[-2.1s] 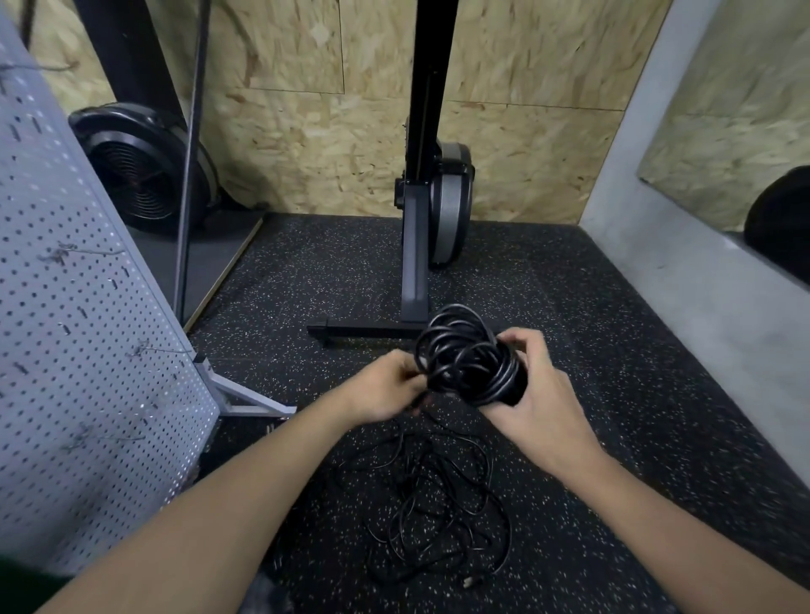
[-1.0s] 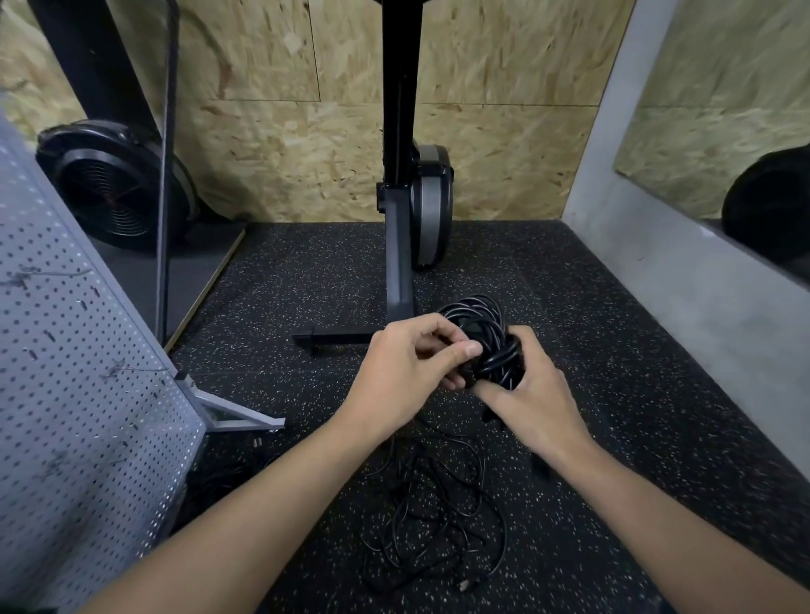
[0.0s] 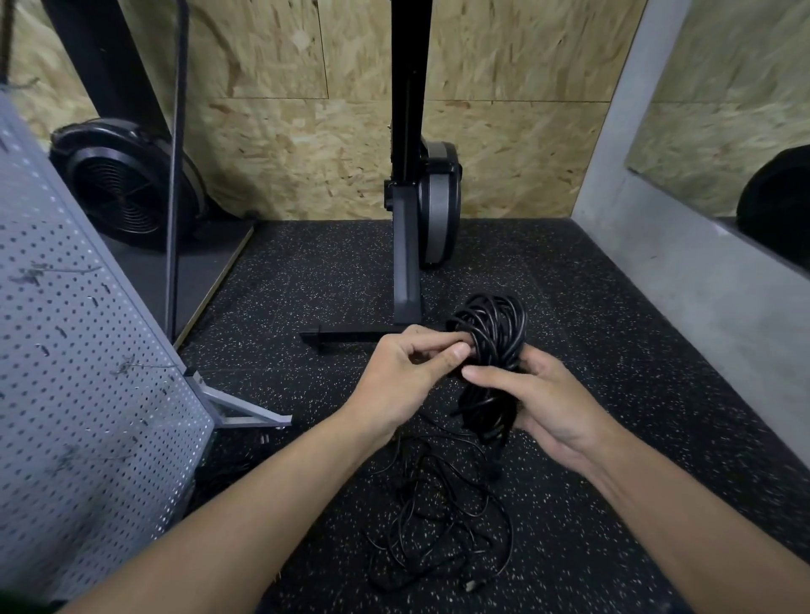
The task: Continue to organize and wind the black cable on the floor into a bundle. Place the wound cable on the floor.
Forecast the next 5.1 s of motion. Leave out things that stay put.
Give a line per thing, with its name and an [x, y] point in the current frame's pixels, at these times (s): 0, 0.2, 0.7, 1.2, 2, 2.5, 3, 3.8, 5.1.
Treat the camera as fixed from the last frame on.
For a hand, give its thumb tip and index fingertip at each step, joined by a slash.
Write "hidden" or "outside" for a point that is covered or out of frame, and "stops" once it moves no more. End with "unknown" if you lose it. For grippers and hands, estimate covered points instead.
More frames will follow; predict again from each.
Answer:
black cable bundle: [489, 362] [497, 363] [495, 369] [491, 367] [482, 388] [471, 385] [462, 394] [422, 391] [221, 415]
left hand: [466, 348]/[473, 335] [476, 356]/[475, 345] [468, 359]/[472, 339] [468, 360]/[465, 349] [472, 364]/[469, 371] [468, 362]/[452, 318] [463, 375]/[449, 341] [406, 394]/[413, 362] [232, 409]/[218, 374]
right hand: [466, 375]/[463, 346] [472, 382]/[465, 354] [478, 354]/[467, 343] [477, 357]/[473, 342] [484, 382]/[471, 380] [469, 382]/[460, 359] [456, 395]/[448, 358] [422, 402]/[407, 364] [200, 464]/[238, 423]

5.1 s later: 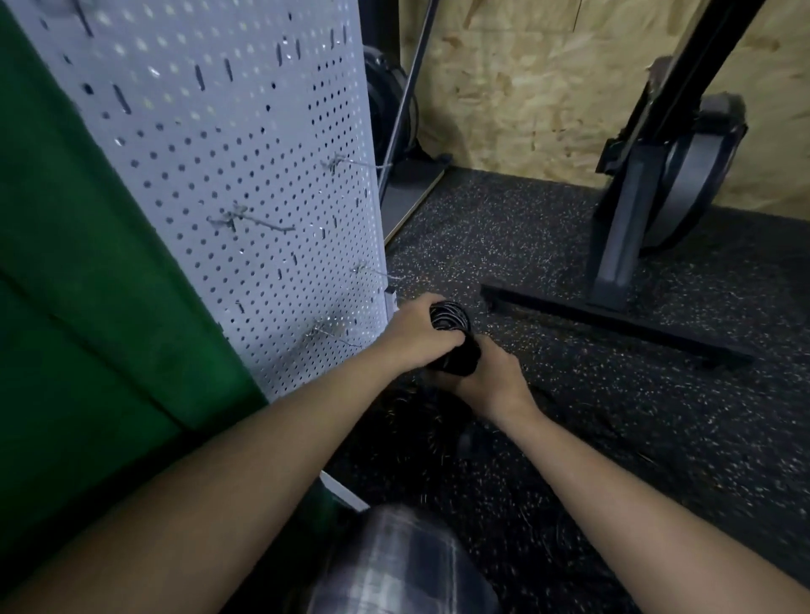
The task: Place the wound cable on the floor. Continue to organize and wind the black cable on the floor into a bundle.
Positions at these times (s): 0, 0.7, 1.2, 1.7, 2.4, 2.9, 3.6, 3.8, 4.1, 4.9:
black cable bundle: [453, 339] [419, 393] [425, 390] stops
long black cable: [601, 443] [601, 443] [601, 443] [601, 443] [601, 443] [633, 504] [639, 517] [635, 515] [641, 520] [754, 586]
left hand: [460, 337]/[448, 300] [406, 394]/[401, 380] [449, 390]/[451, 374] [567, 436]/[567, 423] [555, 553]/[552, 501] [551, 528]/[565, 527] [578, 517]/[574, 523] [569, 489]/[574, 466] [577, 500]/[577, 489] outside/[791, 461]
right hand: [424, 378]/[454, 352] [413, 416]/[430, 398] [468, 412]/[479, 388] [609, 487]/[614, 456] [644, 597]/[651, 574] outside [683, 602]/[686, 584] [688, 605]/[696, 586] [693, 597]/[712, 585] outside

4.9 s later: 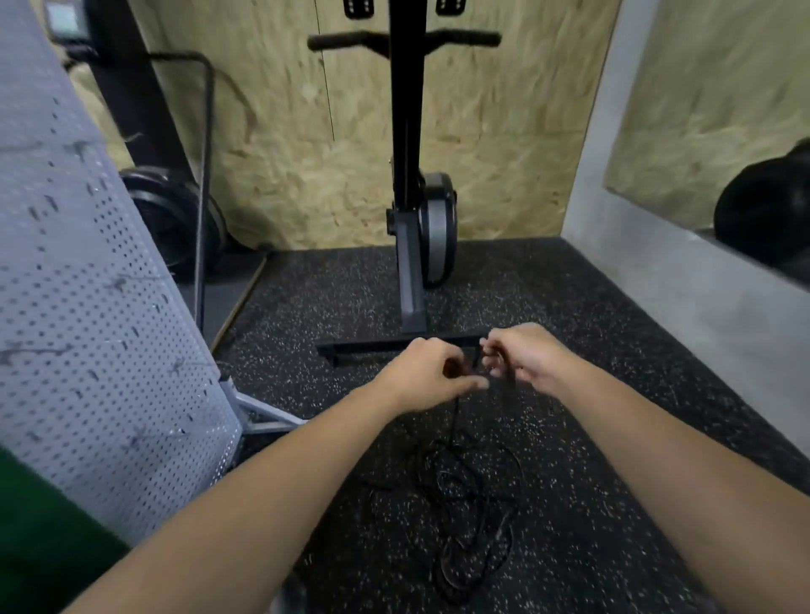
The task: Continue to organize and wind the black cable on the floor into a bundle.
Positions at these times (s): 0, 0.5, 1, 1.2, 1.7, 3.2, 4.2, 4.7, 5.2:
long black cable: [466, 462] [449, 369] [454, 323] [446, 323] [490, 301] [465, 359] [464, 348] [491, 329] [536, 330]
left hand: [480, 383]/[458, 382] [445, 353]/[445, 365] [437, 293]/[441, 288] [431, 296]/[430, 290] [474, 371]/[475, 355] [417, 351]/[438, 363] [429, 330]/[445, 328] [460, 401]/[474, 395] [473, 383]/[463, 388]
right hand: [486, 344]/[479, 347] [502, 288]/[471, 284] [469, 312]/[454, 302] [448, 316]/[442, 322] [483, 278]/[477, 294] [474, 341]/[496, 363] [463, 347]/[465, 358] [484, 308]/[475, 325] [536, 314]/[541, 333]

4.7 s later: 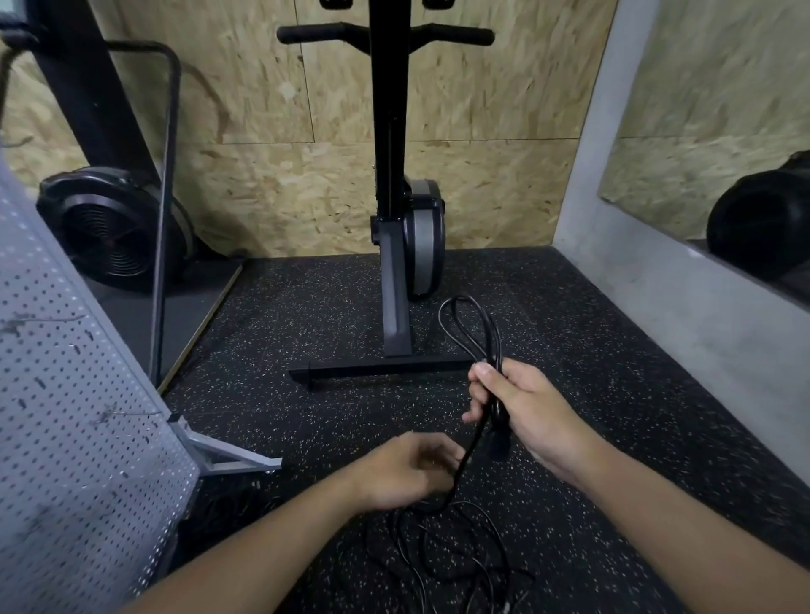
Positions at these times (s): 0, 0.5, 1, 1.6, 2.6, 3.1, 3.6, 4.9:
long black cable: [485, 370] [546, 372] [488, 424] [465, 395] [494, 363] [527, 366] [470, 416] [462, 385]
left hand: [448, 476]/[465, 467] [464, 453]/[452, 457] [461, 395]/[454, 379] [403, 385]/[412, 396] [434, 444]/[464, 439] [463, 428]/[453, 428] [461, 405]/[450, 387] [424, 365]/[427, 364]
right hand: [478, 365]/[466, 385] [540, 368]/[546, 391] [478, 401]/[469, 437] [474, 402]/[475, 427] [481, 369]/[468, 368] [526, 374]/[529, 378] [458, 441]/[463, 411] [454, 391]/[441, 387]

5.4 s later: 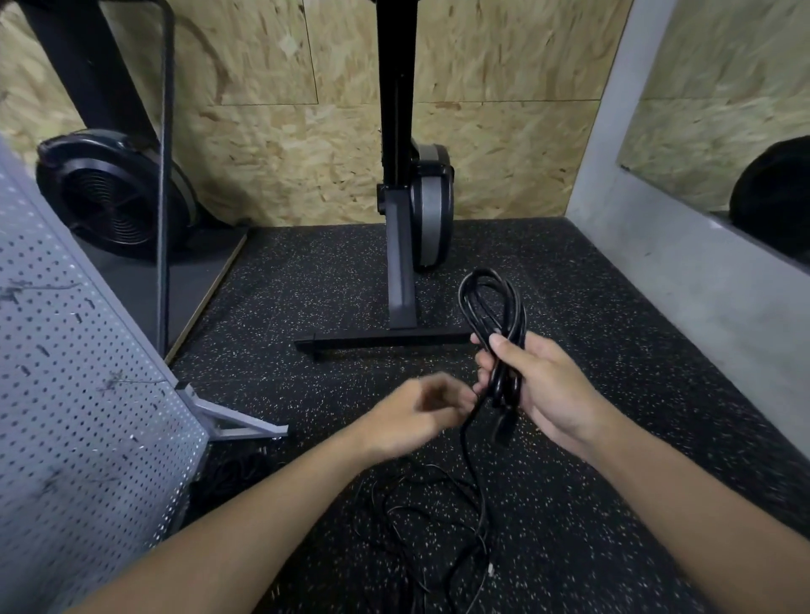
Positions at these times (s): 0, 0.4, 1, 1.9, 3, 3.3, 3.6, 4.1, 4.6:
long black cable: [497, 339] [551, 317] [483, 403] [472, 369] [543, 330] [505, 366] [474, 404] [483, 386] [480, 360]
left hand: [460, 407]/[472, 402] [466, 441]/[463, 455] [466, 378]/[453, 368] [419, 356]/[423, 355] [455, 429]/[445, 433] [465, 400]/[455, 394] [461, 391]/[436, 377] [415, 399]/[418, 398] [418, 347]/[417, 363]
right hand: [491, 340]/[472, 343] [539, 313]/[524, 311] [469, 382]/[459, 385] [465, 387]/[460, 392] [528, 325]/[516, 329] [493, 368]/[490, 360] [448, 406]/[451, 389] [476, 395]/[498, 416] [466, 373]/[450, 374]

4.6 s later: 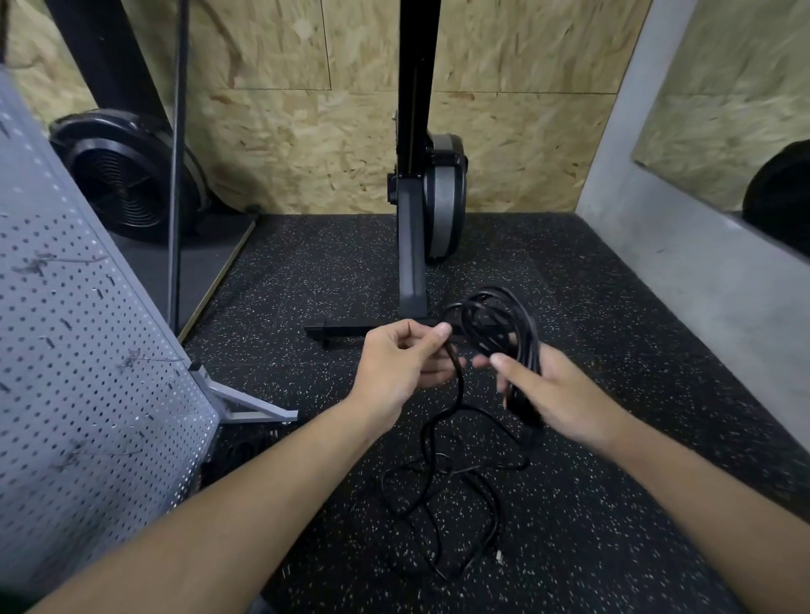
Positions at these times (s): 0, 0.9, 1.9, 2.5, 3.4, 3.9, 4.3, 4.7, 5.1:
long black cable: [506, 344] [530, 324] [544, 334] [500, 381] [547, 333] [513, 341] [493, 354] [522, 325] [573, 303]
left hand: [444, 330]/[441, 346] [482, 412]/[488, 411] [483, 383]/[480, 389] [486, 357]/[469, 355] [446, 359]/[453, 370] [460, 345]/[459, 341] [450, 349]/[449, 343] [458, 360]/[466, 350] [470, 418]/[470, 422]
right hand: [492, 356]/[475, 358] [506, 335]/[490, 329] [532, 335]/[547, 353] [493, 393]/[516, 412] [524, 331]/[528, 356] [485, 348]/[484, 366] [464, 370]/[457, 360] [494, 345]/[492, 359] [538, 312]/[538, 311]

